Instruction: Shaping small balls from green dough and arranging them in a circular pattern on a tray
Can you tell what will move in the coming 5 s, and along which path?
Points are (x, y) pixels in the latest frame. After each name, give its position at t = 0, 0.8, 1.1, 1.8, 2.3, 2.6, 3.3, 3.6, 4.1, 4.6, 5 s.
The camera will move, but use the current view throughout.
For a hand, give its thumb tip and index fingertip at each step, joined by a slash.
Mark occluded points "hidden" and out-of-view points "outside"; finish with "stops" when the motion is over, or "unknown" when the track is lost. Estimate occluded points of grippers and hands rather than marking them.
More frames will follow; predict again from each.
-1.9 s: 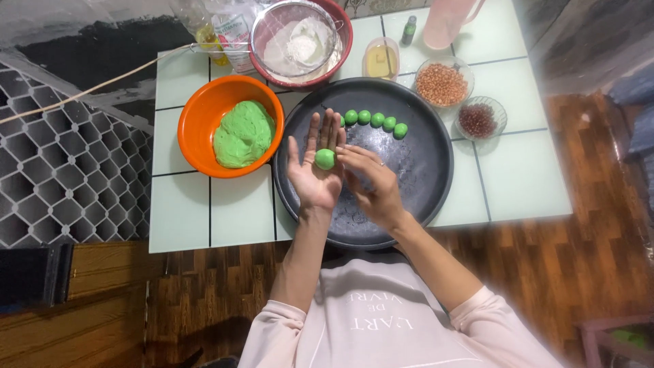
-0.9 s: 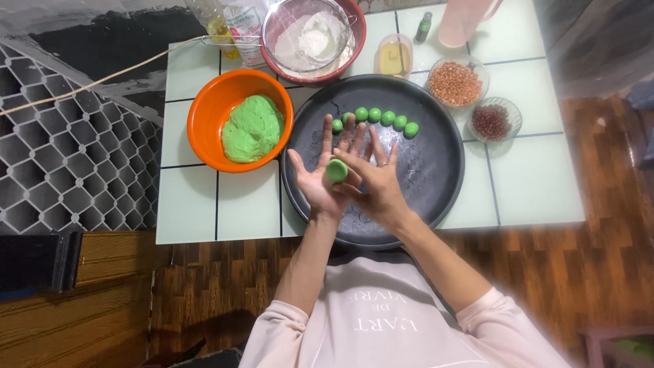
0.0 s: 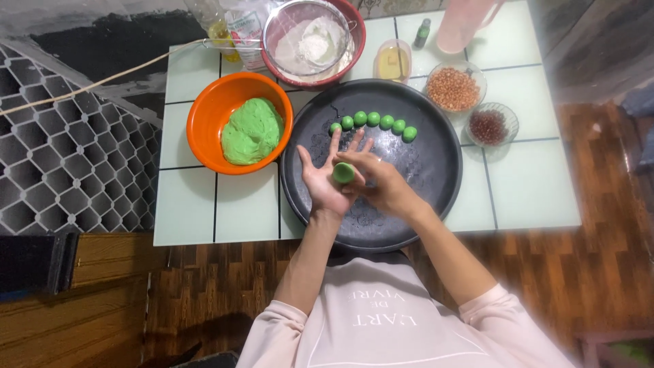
green dough ball: (343, 173) (364, 147) (355, 150) (356, 152) (325, 139) stops
left hand: (294, 148)/(336, 130) (345, 149)/(354, 142) (358, 155)/(350, 142) (331, 173)/(334, 170) (351, 213)/(347, 197) (350, 213)/(348, 196) (340, 201)/(338, 192) (296, 150)/(299, 144) (275, 150)/(275, 129) (263, 143)/(268, 136) (253, 143)/(257, 129)
right hand: (345, 190)/(337, 157) (357, 160)/(375, 122) (351, 166)/(362, 127) (347, 156)/(359, 134) (326, 146)/(320, 125) (323, 148)/(316, 126) (337, 181)/(332, 175) (347, 185)/(342, 174) (329, 178)/(315, 151) (271, 154)/(270, 143) (275, 152)/(275, 144)

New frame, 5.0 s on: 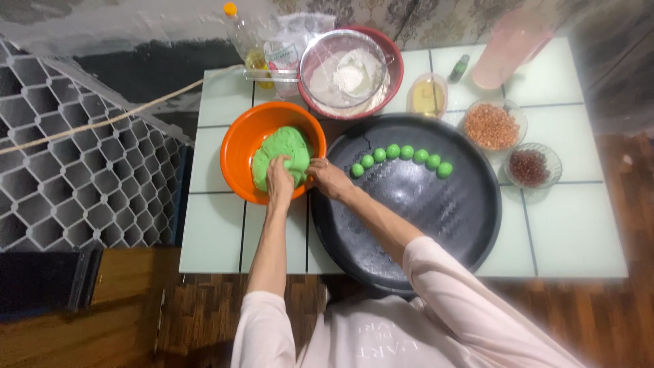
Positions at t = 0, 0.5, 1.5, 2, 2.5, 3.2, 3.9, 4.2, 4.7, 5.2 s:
small piece of green dough: hidden hidden (285, 165) (283, 162) (283, 168) (256, 144) (363, 169) (388, 184) (443, 204) (433, 216)
left hand: (287, 175)/(291, 161) (287, 171)/(293, 166) (286, 173)/(282, 164) (280, 169)/(282, 155) (281, 172)/(279, 173) (251, 135)/(267, 151) (326, 167)/(359, 169) (351, 167)/(374, 157) (453, 262)/(439, 205) (433, 250)/(425, 199)
right hand: (308, 184)/(307, 176) (303, 185)/(300, 160) (287, 178)/(287, 159) (283, 171)/(281, 157) (288, 173)/(287, 155) (284, 171)/(285, 150) (365, 166)/(371, 143) (388, 188)/(398, 161) (469, 159)/(475, 128) (446, 193)/(450, 153)

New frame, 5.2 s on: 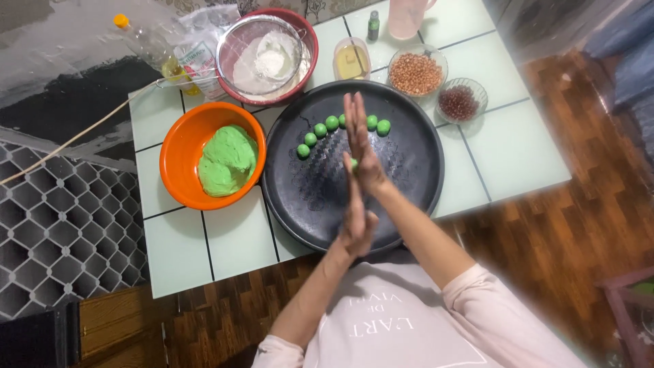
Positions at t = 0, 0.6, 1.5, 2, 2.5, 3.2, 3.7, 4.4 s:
small piece of green dough: (353, 164) (356, 184) (340, 176) (339, 179) (340, 191) (324, 191) stops
left hand: (354, 194)/(345, 150) (350, 179)/(333, 145) (333, 174)/(325, 137) (332, 181)/(320, 140) (330, 186)/(321, 156) (303, 169)/(298, 134) (303, 176)/(297, 128) (310, 175)/(308, 136)
right hand: (358, 137)/(355, 99) (354, 123)/(353, 88) (347, 137)/(345, 103) (344, 136)/(345, 102) (334, 140)/(338, 108) (340, 140)/(343, 106) (336, 158)/(339, 123) (330, 169)/(332, 129)

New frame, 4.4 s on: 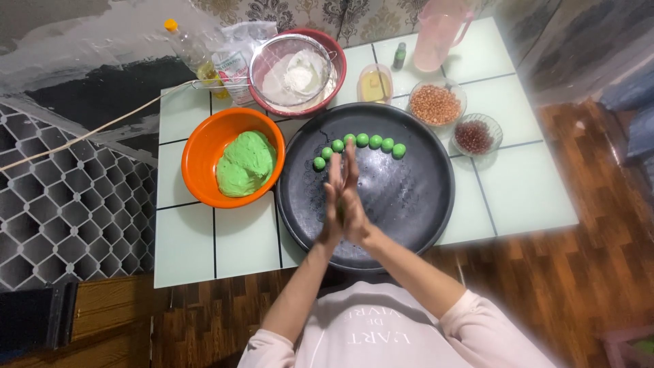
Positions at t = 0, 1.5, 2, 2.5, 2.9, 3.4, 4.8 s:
small piece of green dough: (340, 206) hidden (332, 199) (326, 202) (342, 186) (353, 181) (346, 170)
left hand: (328, 187)/(330, 151) (337, 200)/(338, 161) (312, 180)/(314, 133) (311, 188)/(304, 135) (330, 192)/(326, 136) (357, 190)/(351, 157) (328, 188)/(339, 155)
right hand: (347, 185)/(353, 148) (345, 185)/(352, 142) (352, 179)/(359, 139) (341, 211)/(344, 161) (378, 178)/(358, 151) (382, 126)/(384, 102) (354, 174)/(355, 150)

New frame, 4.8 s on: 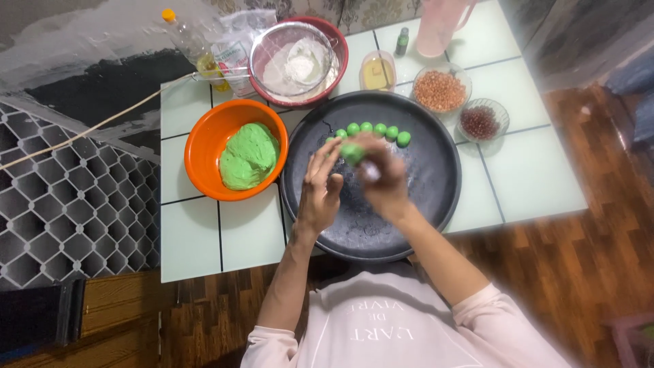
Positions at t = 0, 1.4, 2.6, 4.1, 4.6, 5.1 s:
small piece of green dough: (352, 153) hidden (362, 178) (354, 157) (353, 162) (363, 154)
left hand: (333, 172)/(343, 138) (355, 166)/(333, 128) (359, 196)/(359, 144) (365, 146)/(375, 149) (337, 134)/(352, 140) (351, 135)/(355, 129)
right hand: (359, 157)/(360, 133) (397, 141)/(398, 110) (382, 131)/(387, 95) (360, 167)/(367, 135) (361, 169)/(375, 135) (376, 164)/(390, 133)

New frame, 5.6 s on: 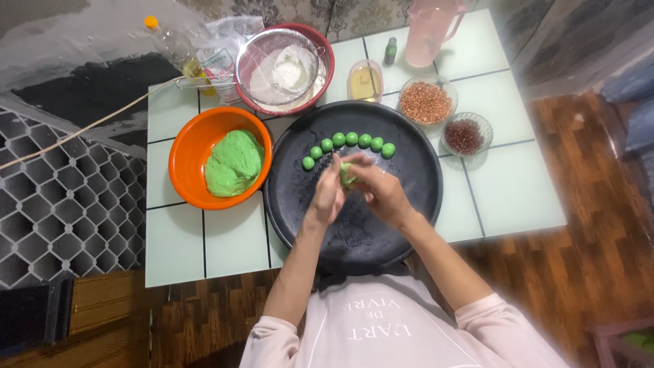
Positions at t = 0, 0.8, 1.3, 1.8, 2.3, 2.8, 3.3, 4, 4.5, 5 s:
small piece of green dough: (347, 174) (336, 171) (346, 173) (360, 158) (392, 139) (357, 185) (318, 171) (362, 212) hidden hidden
left hand: (336, 153)/(361, 151) (323, 160)/(339, 155) (316, 161)/(350, 150) (371, 193)/(362, 160) (368, 209)/(360, 160) (358, 201)/(352, 160) (319, 165)/(325, 153) (355, 185)/(359, 154) (338, 195)/(343, 149) (333, 201)/(333, 147)
right hand: (355, 180)/(348, 164) (360, 180)/(358, 163) (351, 181)/(346, 161) (361, 157)/(376, 128) (382, 151)/(396, 125) (358, 190)/(360, 160) (351, 190)/(352, 154) (366, 151)/(367, 128) (360, 151)/(366, 116) (337, 190)/(346, 145)

